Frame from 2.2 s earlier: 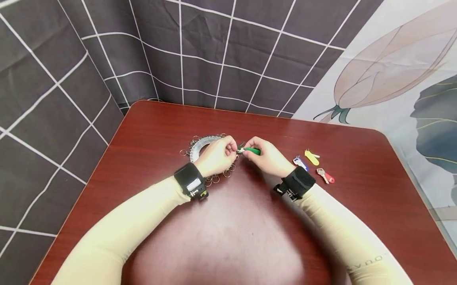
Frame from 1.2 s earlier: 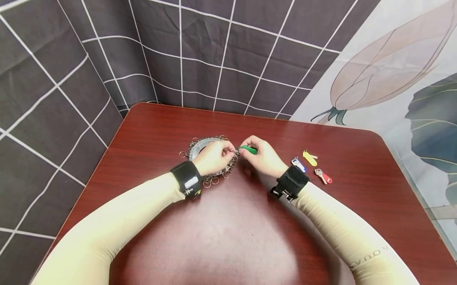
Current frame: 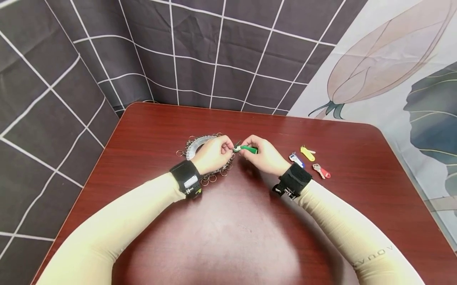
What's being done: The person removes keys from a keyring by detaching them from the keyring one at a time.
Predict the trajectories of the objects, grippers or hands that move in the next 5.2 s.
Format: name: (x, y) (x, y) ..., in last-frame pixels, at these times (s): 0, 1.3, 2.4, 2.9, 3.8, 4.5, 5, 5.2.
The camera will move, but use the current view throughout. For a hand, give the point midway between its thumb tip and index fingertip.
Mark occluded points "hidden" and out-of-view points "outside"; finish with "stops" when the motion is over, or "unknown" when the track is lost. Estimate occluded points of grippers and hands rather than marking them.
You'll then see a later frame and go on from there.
key with green tag: (249, 149) (247, 149) (246, 158) (246, 157) (248, 160) stops
right hand: (244, 151) (242, 150) (241, 153) (240, 150) (241, 153) (239, 158) (239, 156) (239, 155)

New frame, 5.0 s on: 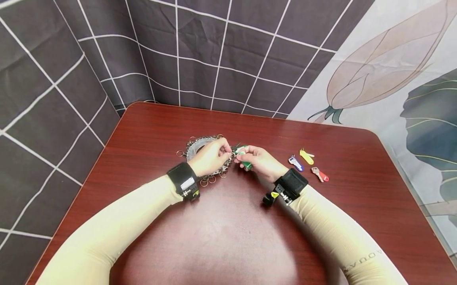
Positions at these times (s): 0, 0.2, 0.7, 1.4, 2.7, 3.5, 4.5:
key with green tag: (246, 164) (245, 163) (244, 161) (246, 166) (247, 164) (249, 159) (314, 155)
right hand: (240, 157) (239, 156) (239, 153) (239, 160) (240, 157) (245, 150) (314, 146)

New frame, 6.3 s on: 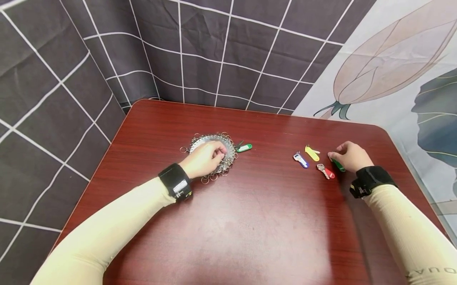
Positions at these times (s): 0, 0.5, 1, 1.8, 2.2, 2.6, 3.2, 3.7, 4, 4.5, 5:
left hand: (227, 154) (232, 154) (235, 157) (234, 158) (234, 159) (235, 159) (240, 156) (241, 156) (239, 155) (237, 151) (236, 148)
right hand: (337, 153) (283, 146) (247, 148) (248, 154) (249, 156) (251, 153) (250, 148) (246, 148) (247, 148) (246, 151) (241, 150)

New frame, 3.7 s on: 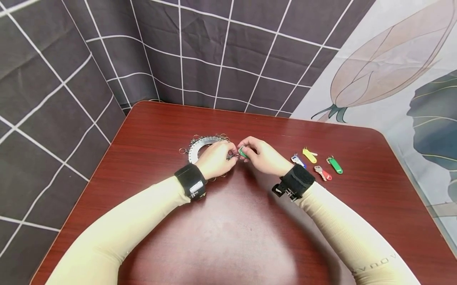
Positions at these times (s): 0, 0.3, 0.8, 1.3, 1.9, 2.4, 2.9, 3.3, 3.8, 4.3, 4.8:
left hand: (239, 157) (238, 156) (235, 152) (234, 149) (233, 152) (229, 150) (227, 155) (233, 150) (231, 156) (232, 152) (231, 149)

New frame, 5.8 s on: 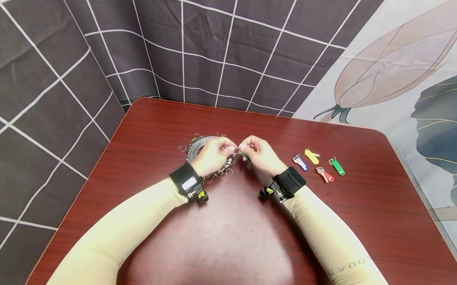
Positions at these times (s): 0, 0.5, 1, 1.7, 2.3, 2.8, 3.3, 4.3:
left hand: (237, 148) (238, 152) (237, 151) (236, 150) (238, 151) (240, 155) (240, 153) (241, 156)

